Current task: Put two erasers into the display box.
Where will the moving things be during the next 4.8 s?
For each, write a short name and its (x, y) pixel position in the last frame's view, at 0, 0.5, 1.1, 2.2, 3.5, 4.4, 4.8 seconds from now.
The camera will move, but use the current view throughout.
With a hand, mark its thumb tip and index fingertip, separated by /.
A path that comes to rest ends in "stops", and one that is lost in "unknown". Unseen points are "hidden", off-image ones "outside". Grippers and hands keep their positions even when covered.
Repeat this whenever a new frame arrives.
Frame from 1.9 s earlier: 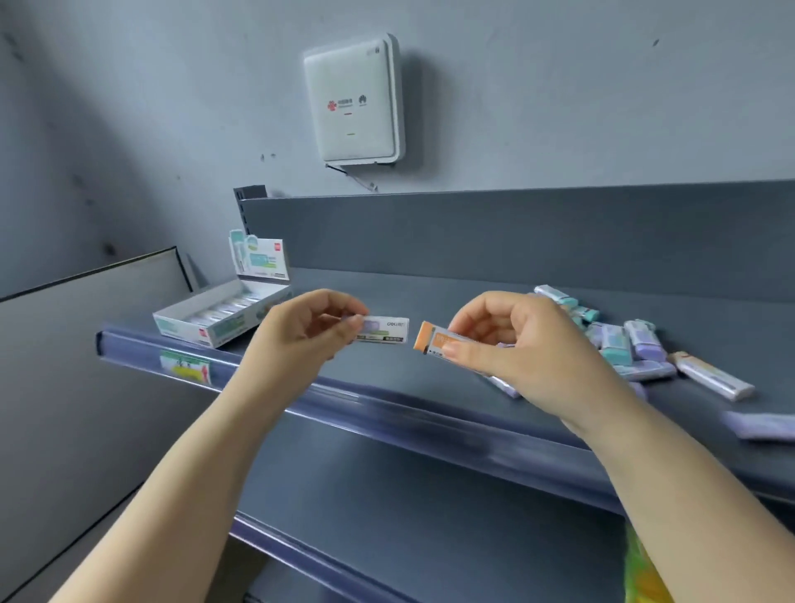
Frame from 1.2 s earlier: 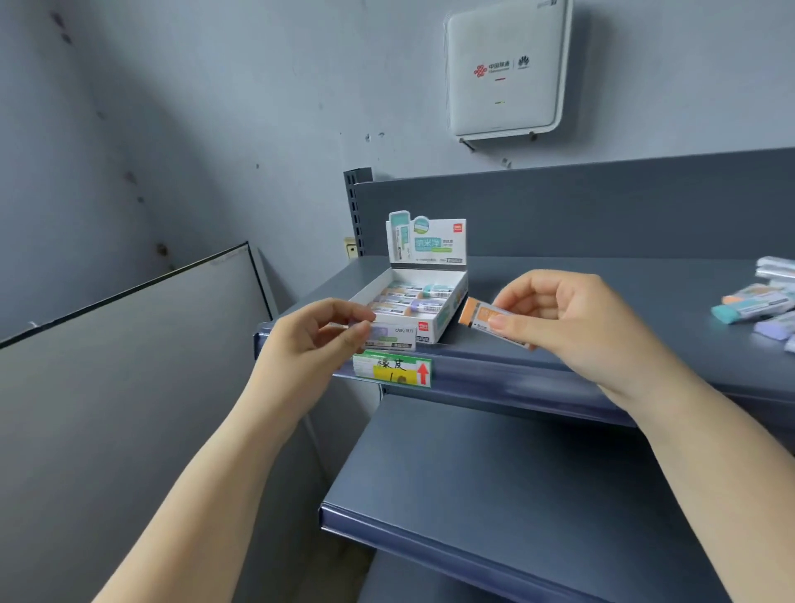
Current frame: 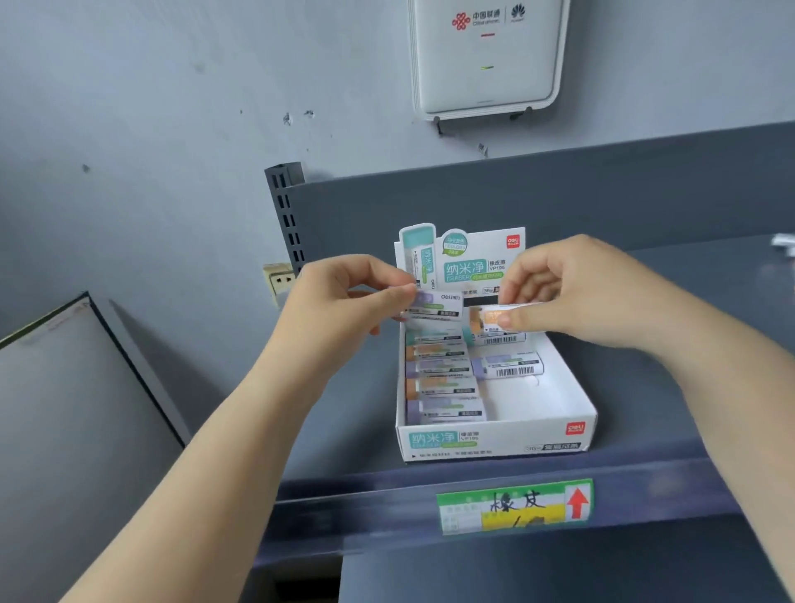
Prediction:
purple-capped eraser: (430, 306) (440, 312) (437, 324) (515, 357) (528, 397) stops
orange-capped eraser: (503, 320) (493, 333) (500, 340) (501, 341) (501, 341) hidden hidden
left hand: (414, 287)/(417, 296) (427, 297)/(426, 307) (426, 308)/(425, 313) (438, 331)/(439, 333) (444, 312)/(454, 306) outside outside
right hand: (489, 323)/(499, 312) (481, 342)/(485, 332) (492, 328)/(487, 335) (519, 347)/(515, 340) (555, 311)/(561, 321) outside outside

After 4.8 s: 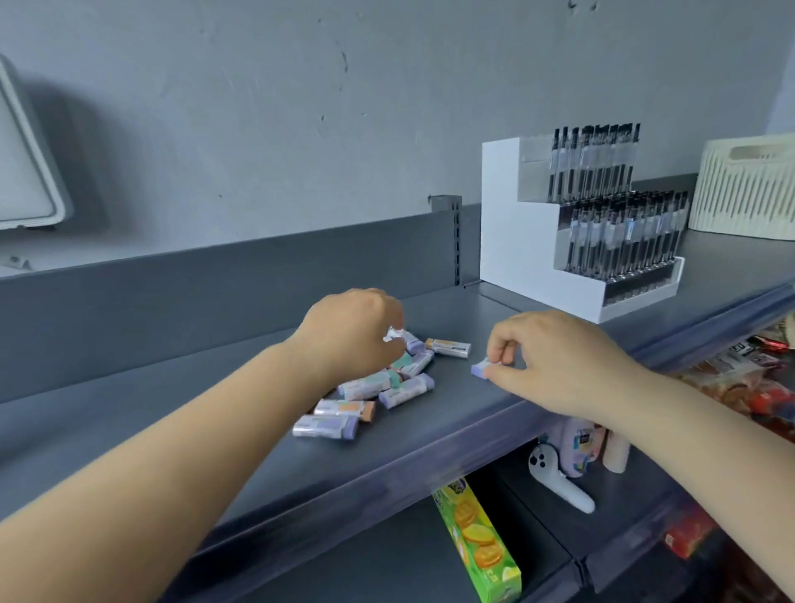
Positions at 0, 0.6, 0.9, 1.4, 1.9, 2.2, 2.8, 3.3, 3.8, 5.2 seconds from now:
teal-capped eraser: hidden (390, 350) (388, 341) (380, 339) (252, 408) outside outside outside outside outside
orange-capped eraser: (447, 347) (442, 345) (454, 333) (462, 323) (357, 374) (97, 512) outside outside outside outside
left hand: (404, 328)/(403, 317) (417, 352)/(392, 338) (411, 349)/(393, 326) (399, 333)/(384, 317) (261, 392)/(253, 394) outside outside outside outside outside
right hand: (474, 361)/(488, 363) (439, 345)/(448, 349) (450, 337)/(451, 328) (457, 334)/(462, 322) (351, 391)/(345, 377) (92, 534)/(60, 523) outside outside outside outside

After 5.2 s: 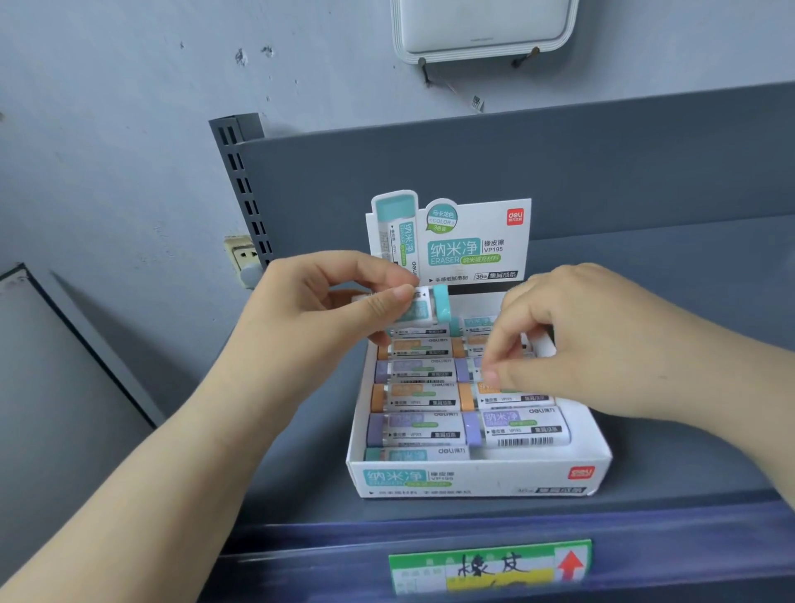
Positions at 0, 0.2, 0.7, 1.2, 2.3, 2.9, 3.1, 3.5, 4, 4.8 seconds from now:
teal-capped eraser: (407, 307) (425, 290) (435, 295) (500, 371) (513, 454) (522, 450) stops
left hand: (416, 296)/(426, 305) (423, 285)/(436, 286) (444, 308)/(438, 285) (442, 315)/(428, 315) (435, 354)/(435, 356) (460, 338)/(455, 328) (599, 342)/(548, 328) outside outside outside
right hand: (466, 379)/(483, 388) (439, 330)/(458, 329) (457, 318)/(444, 298) (540, 379)/(512, 372) (498, 458)/(477, 448) (545, 319)/(564, 317) (692, 323)/(708, 326) outside outside outside

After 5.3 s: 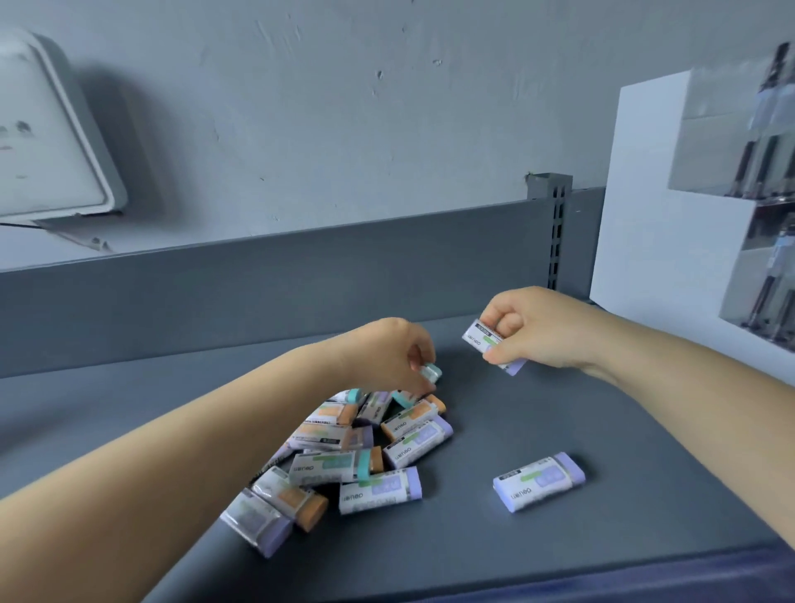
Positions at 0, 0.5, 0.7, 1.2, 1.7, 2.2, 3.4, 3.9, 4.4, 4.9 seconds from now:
teal-capped eraser: (419, 383) (394, 340) (355, 364) outside outside outside outside stops
purple-capped eraser: (493, 347) (489, 335) (452, 367) (2, 527) outside outside outside outside outside outside
left hand: (430, 382)/(432, 363) (402, 322)/(413, 310) (344, 357)/(347, 341) outside outside outside outside outside outside outside
right hand: (487, 358)/(474, 344) (474, 335)/(483, 311) (425, 369)/(435, 357) outside/(3, 516) outside outside outside outside outside outside

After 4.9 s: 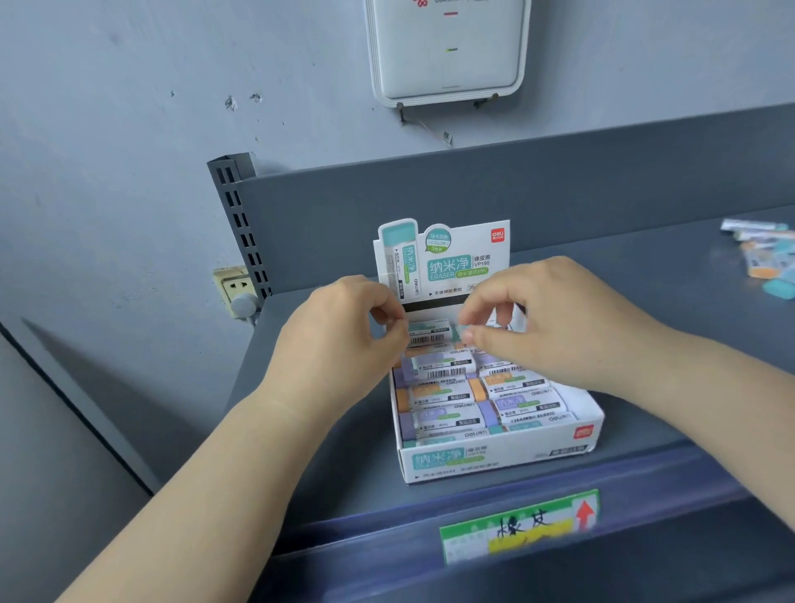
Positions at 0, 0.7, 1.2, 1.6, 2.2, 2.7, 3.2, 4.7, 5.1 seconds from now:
purple-capped eraser: hidden hidden hidden outside outside outside outside (487, 427) (417, 375)
purple-capped eraser: hidden outside outside outside outside outside outside (598, 341) (528, 327)
left hand: (401, 314)/(407, 323) (655, 332)/(634, 320) outside outside outside outside outside (453, 408)/(454, 413) (393, 357)/(397, 365)
right hand: (456, 327)/(454, 327) (747, 285)/(722, 269) outside outside outside outside outside (563, 344)/(578, 331) (502, 334)/(515, 326)

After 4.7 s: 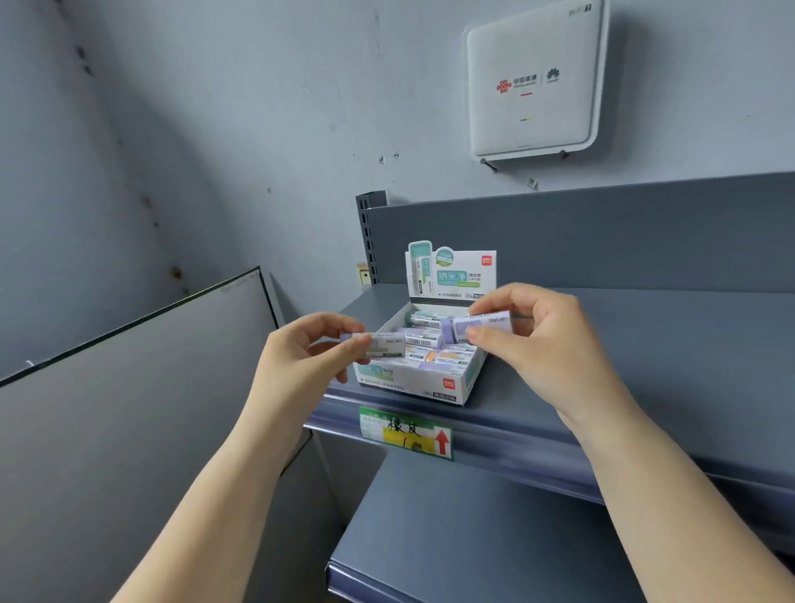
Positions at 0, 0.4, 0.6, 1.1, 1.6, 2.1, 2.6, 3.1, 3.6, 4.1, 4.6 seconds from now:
purple-capped eraser: (374, 344) (380, 322) (386, 316) (386, 335) (390, 343) (388, 348) (388, 350) (394, 353) (394, 353) hidden hidden
purple-capped eraser: (477, 328) (449, 311) (451, 308) (440, 332) (430, 344) (430, 359) (433, 362) (435, 360) (435, 360) hidden hidden
left hand: (372, 335)/(368, 336) (382, 313)/(377, 316) (391, 308)/(387, 309) (398, 333)/(396, 329) (399, 350)/(397, 345) (404, 349)/(409, 348) (402, 349)/(409, 350) (416, 319)/(425, 316) (758, 423)/(728, 413) outside outside
right hand: (464, 327)/(466, 317) (439, 314)/(442, 309) (442, 311)/(445, 303) (434, 337)/(436, 332) (421, 346)/(422, 339) (425, 356)/(429, 359) (424, 359)/(426, 355) (475, 312)/(475, 316) outside outside outside

